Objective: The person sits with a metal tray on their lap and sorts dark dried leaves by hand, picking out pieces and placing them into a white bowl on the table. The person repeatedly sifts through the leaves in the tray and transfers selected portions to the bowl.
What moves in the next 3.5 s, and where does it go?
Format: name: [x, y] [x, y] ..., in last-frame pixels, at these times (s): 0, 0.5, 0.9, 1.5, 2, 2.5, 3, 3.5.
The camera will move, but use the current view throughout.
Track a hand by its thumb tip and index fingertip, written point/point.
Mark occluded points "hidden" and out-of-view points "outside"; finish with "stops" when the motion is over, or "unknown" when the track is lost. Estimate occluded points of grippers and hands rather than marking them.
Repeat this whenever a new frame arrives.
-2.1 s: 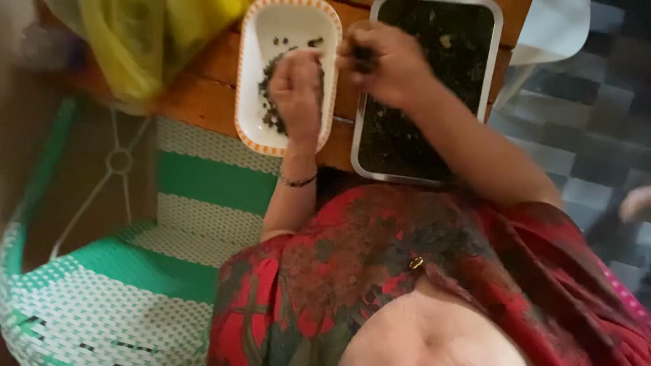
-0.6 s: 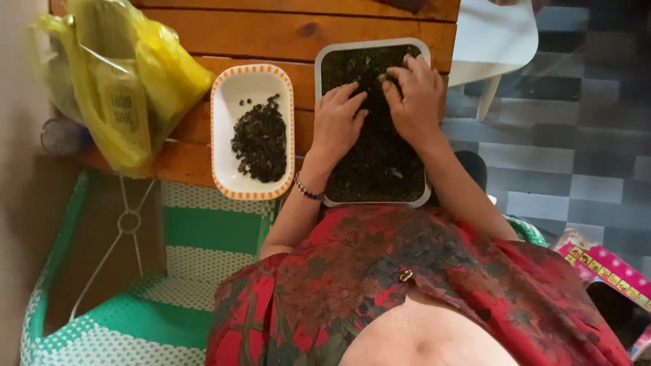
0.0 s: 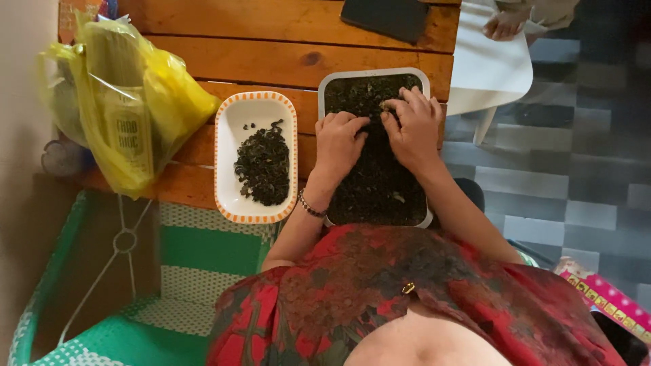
left hand: [366, 136]/[367, 123] [366, 132]/[365, 124] [365, 137]/[362, 129] [337, 149]/[335, 143] [207, 170]/[191, 161] [188, 211]/[192, 212] [191, 208]/[214, 179] [202, 195]/[226, 175]
right hand: [383, 114]/[387, 105] [386, 110]/[388, 104] [400, 104]/[398, 98] [460, 122]/[455, 121] [451, 173]/[434, 164] [433, 184]/[403, 183] [432, 185]/[412, 183] [431, 184]/[411, 187]

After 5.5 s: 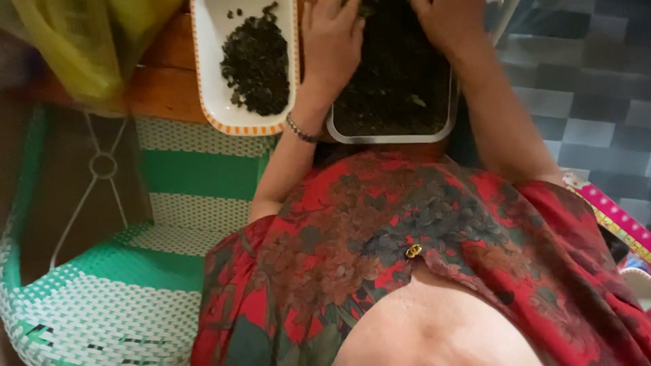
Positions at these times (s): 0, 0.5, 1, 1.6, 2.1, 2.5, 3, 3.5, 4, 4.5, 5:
left hand: [356, 17]/outside [370, 28]/[370, 6] [370, 29]/[372, 7] [369, 27]/[371, 8] [373, 28]/[366, 3] [374, 32]/[373, 22] [379, 32]/[381, 22] [362, 30]/[366, 10] [352, 30]/[353, 9] [339, 17]/outside [353, 26]/[358, 14]

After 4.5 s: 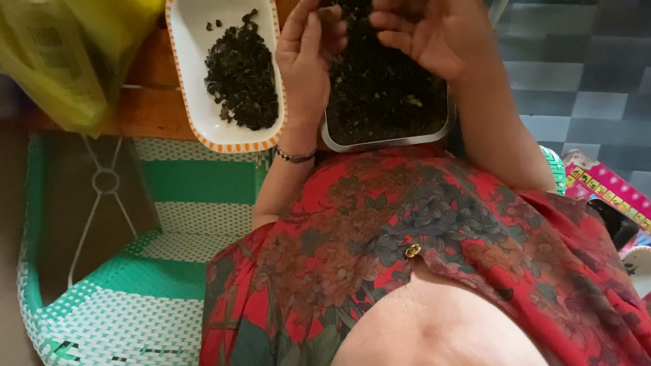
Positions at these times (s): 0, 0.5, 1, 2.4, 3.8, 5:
left hand: [314, 21]/[315, 1] [330, 31]/[334, 17] [358, 43]/[358, 34] [377, 61]/[374, 57] [384, 69]/[375, 45] [382, 75]/[376, 70]
right hand: outside [399, 27]/[401, 10] [407, 10]/[411, 16] outside/[429, 7] [402, 36]/[411, 13] outside

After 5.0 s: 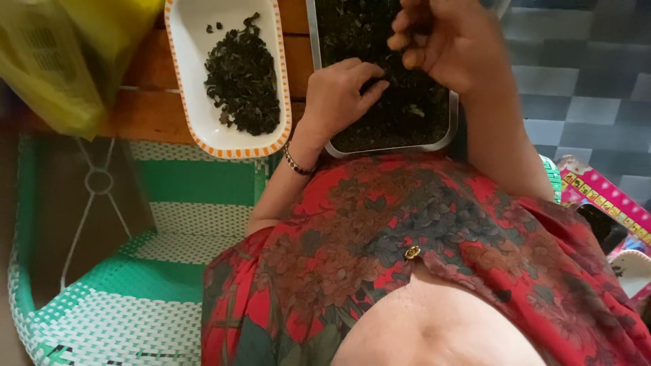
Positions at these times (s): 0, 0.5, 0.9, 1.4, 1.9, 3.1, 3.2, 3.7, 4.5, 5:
left hand: [386, 80]/[379, 75] [386, 78]/[379, 75] [385, 71]/[378, 67] [380, 65]/[371, 58] [383, 74]/[373, 63] [351, 45]/[350, 48] [333, 34]/[336, 40] [331, 46]/[332, 32] [326, 83]/[316, 69] [301, 94]/[290, 87]
right hand: [432, 3]/[407, 5] [434, 16]/[429, 23] [405, 51]/[409, 41] [405, 52]/[408, 45] [428, 31]/[436, 36] [404, 63]/[406, 63] [410, 56]/[414, 58] [408, 56]/[400, 59] [417, 71]/[409, 71] [388, 95]/[389, 104]

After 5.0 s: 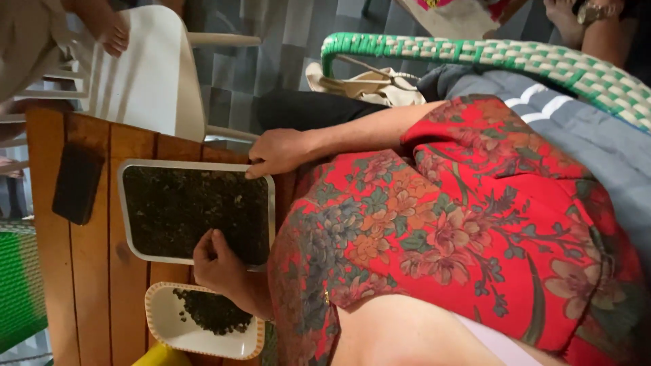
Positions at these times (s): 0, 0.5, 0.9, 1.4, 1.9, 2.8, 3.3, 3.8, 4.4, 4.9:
small handful of dark dried leaves: hidden hidden [167, 346] [189, 289] hidden hidden [298, 187] [184, 250] [183, 235] hidden
left hand: [215, 232]/[212, 234] [218, 238]/[213, 236] [185, 320]/[168, 308] [196, 262]/[181, 252] [290, 168]/[299, 153] [287, 164]/[294, 155] [276, 161]/[285, 153] [159, 248]/[168, 232] [182, 229]/[169, 223] [206, 204]/[179, 202]
right hand: [246, 175]/[268, 167] [266, 168]/[290, 157] [256, 111]/[280, 111] [281, 107]/[296, 109] [268, 75]/[268, 87] [261, 213]/[254, 223] [277, 253]/[227, 219] [249, 195]/[228, 175] [250, 179]/[232, 159] [266, 148]/[247, 115]

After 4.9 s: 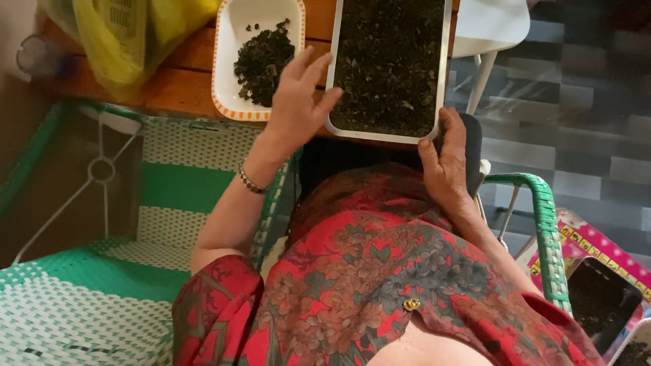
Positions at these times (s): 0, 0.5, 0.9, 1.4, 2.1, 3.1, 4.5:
left hand: [338, 90]/[328, 55] [359, 104]/[343, 69] [363, 106]/[342, 67] [361, 98]/[345, 58] [387, 81]/[386, 70] [397, 55]/[393, 51] [384, 76]/[381, 66]
right hand: [426, 142]/[444, 112] [441, 114]/[443, 100] [436, 109]/[436, 100] [427, 111]/[432, 101] [421, 85]/[438, 71] [424, 86]/[438, 73] [420, 93]/[434, 80]

